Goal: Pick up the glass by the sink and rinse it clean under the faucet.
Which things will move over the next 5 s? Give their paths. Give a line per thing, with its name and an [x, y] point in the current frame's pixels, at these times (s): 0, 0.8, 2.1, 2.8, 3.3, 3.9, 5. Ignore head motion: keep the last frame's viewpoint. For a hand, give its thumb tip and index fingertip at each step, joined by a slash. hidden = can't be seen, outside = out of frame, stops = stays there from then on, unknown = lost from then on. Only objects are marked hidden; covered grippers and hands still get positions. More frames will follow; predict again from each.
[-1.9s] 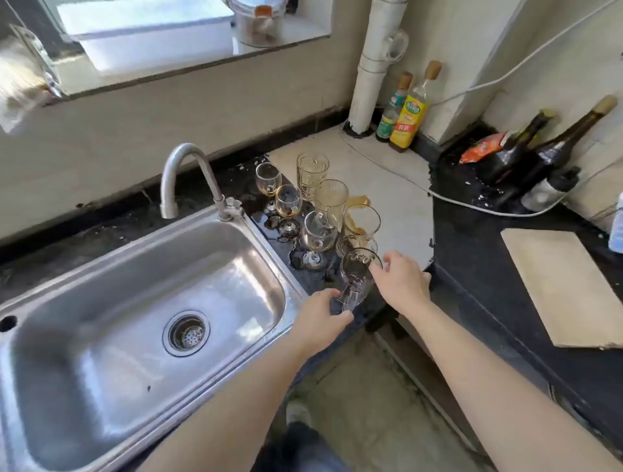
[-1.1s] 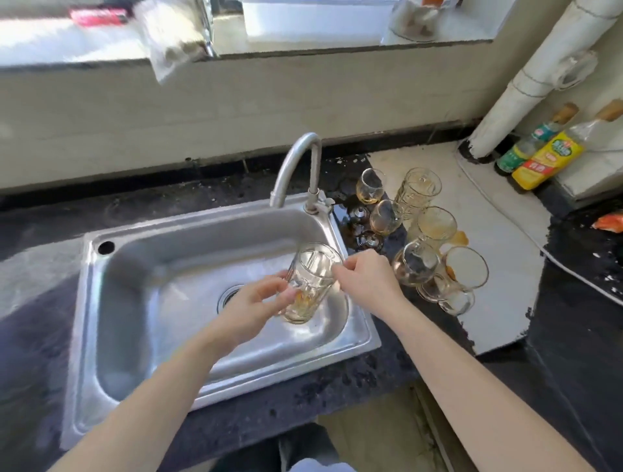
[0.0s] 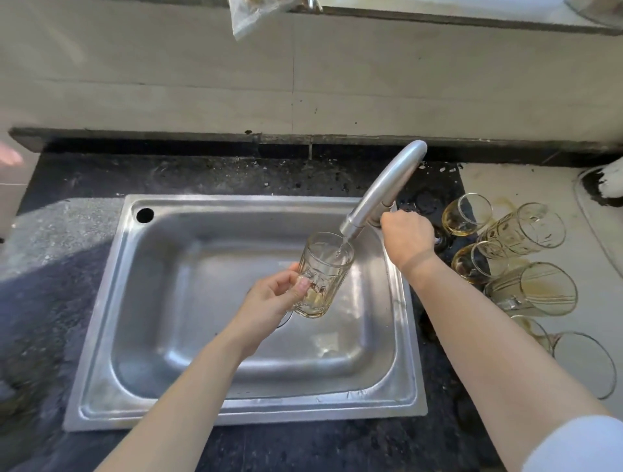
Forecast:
small patterned glass mug: [321, 274] [317, 278] [323, 278] [312, 276] [317, 281] [326, 306] [331, 305]
left hand: [310, 282]/[314, 294] [302, 287]/[305, 300] [304, 283]/[305, 297] [291, 278]/[293, 291] [299, 278]/[296, 294] [304, 293]/[309, 301] [301, 312]/[304, 323]
right hand: [402, 226]/[391, 224] [367, 219]/[378, 244] [351, 260]/[356, 282] [339, 265]/[340, 276] [345, 264]/[344, 278] [347, 272]/[349, 283] [335, 295]/[359, 291]

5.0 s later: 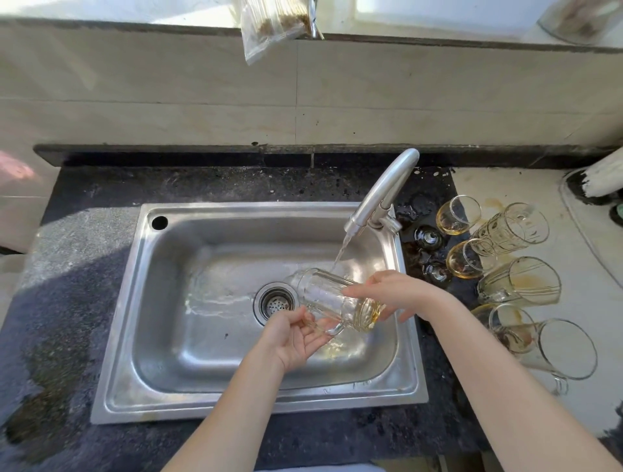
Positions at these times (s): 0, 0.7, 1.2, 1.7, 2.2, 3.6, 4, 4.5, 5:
small patterned glass mug: [336, 300] [316, 261] [321, 266] [316, 258] [323, 262] [355, 271] [357, 271] [354, 264] [337, 264]
left hand: [309, 308]/[312, 317] [312, 288]/[315, 286] [303, 303]/[313, 300] [297, 277]/[305, 278] [290, 266]/[299, 269] [337, 234]/[337, 254] [357, 221]/[349, 244] [348, 221]/[343, 243] [318, 226]/[320, 252]
right hand: [340, 290]/[361, 287] [318, 248]/[338, 240] [345, 233]/[336, 248] [330, 230]/[340, 254] [325, 230]/[327, 244] [366, 242]/[335, 265] [371, 240]/[345, 256] [371, 232]/[357, 240] [343, 237]/[326, 249]

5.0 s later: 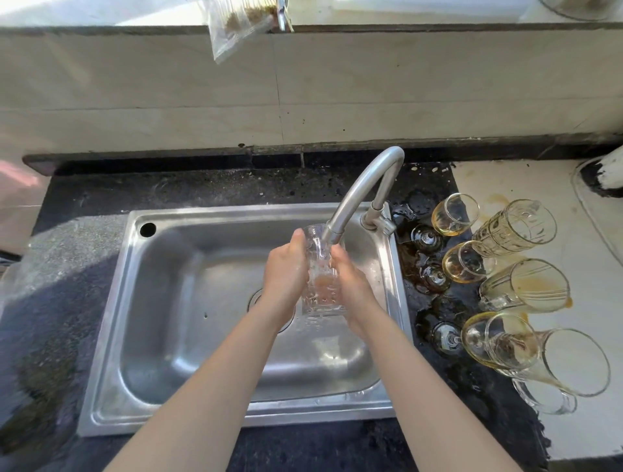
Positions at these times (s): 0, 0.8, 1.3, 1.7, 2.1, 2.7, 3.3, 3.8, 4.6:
small patterned glass mug: [322, 272] [323, 271] [322, 268] [300, 257] [308, 264] [317, 294] [311, 299] [300, 310] [316, 304]
left hand: [301, 231]/[302, 260] [300, 231]/[301, 248] [291, 235]/[290, 249] [274, 264]/[273, 262] [287, 292]/[293, 283] [290, 255]/[290, 279] [308, 256]/[305, 282] [288, 270]/[289, 282] [293, 321]/[301, 332]
right hand: [328, 242]/[313, 255] [357, 216]/[325, 239] [338, 210]/[310, 240] [315, 237]/[312, 247] [317, 213]/[328, 253] [344, 261]/[347, 271] [389, 234]/[387, 225] [389, 230]/[388, 210] [317, 298]/[349, 278]

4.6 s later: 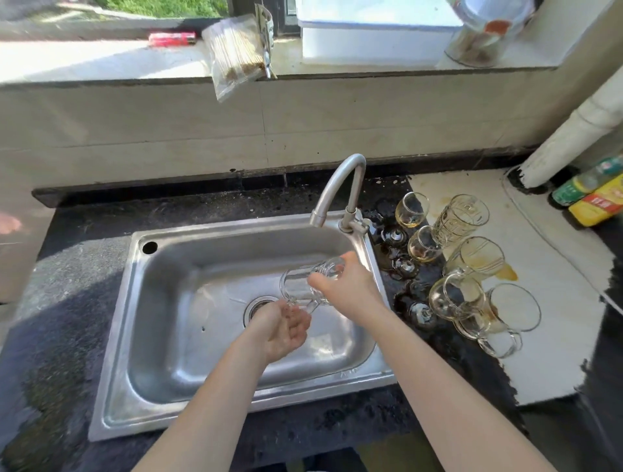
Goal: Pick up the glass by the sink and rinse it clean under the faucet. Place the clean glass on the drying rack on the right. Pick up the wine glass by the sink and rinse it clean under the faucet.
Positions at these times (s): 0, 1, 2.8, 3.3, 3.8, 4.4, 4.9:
small patterned glass mug: [310, 282] outside hidden hidden hidden hidden hidden
left hand: [291, 305]/[298, 309] outside unknown
right hand: [310, 274]/[335, 261] outside unknown

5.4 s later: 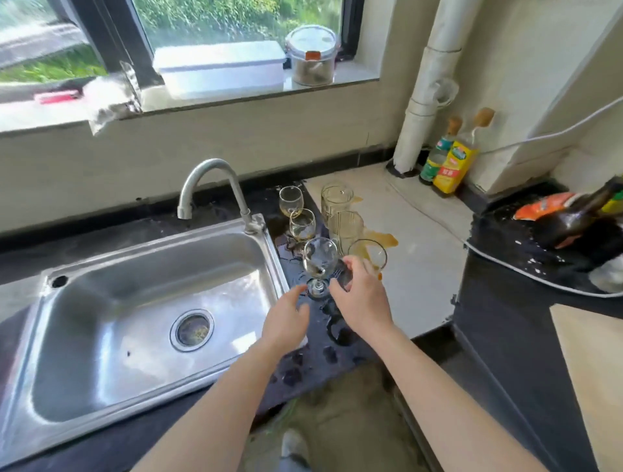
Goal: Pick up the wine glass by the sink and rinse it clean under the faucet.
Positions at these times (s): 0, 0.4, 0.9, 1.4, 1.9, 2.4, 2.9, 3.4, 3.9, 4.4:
large stemmed wine glass: [319, 263] [311, 249] [207, 262] [205, 262] [206, 261] [204, 263] [198, 261] [206, 263] stops
left hand: [304, 300]/[306, 280] [295, 283]/[302, 248] [214, 274]/[201, 251] [211, 273]/[199, 250] [212, 273]/[199, 249] [211, 274]/[197, 251] [208, 283]/[198, 258] [206, 290]/[209, 288] [208, 298]/[212, 298] [198, 279]/[202, 286]
right hand: [330, 276]/[342, 256] [288, 242]/[314, 234] [228, 223]/[250, 222] [256, 220]/[258, 220] [258, 222]/[256, 221] [240, 218]/[248, 215] [177, 261]/[190, 242] [184, 258]/[196, 246] [185, 260]/[202, 256] [206, 236]/[220, 255]

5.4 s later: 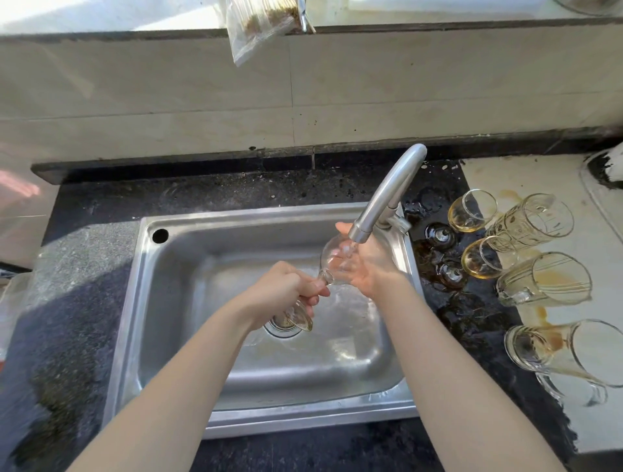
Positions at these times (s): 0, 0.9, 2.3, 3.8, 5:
large stemmed wine glass: [337, 264] [332, 254] [359, 280] [329, 260] [330, 280]
left hand: [323, 286]/[326, 301] [327, 277]/[333, 286] [371, 229]/[358, 252] [334, 281]/[322, 290] [325, 305]/[323, 291]
right hand: [338, 227]/[337, 240] [344, 217]/[341, 229] [373, 272]/[360, 281] [321, 224]/[335, 231] [345, 257]/[343, 262]

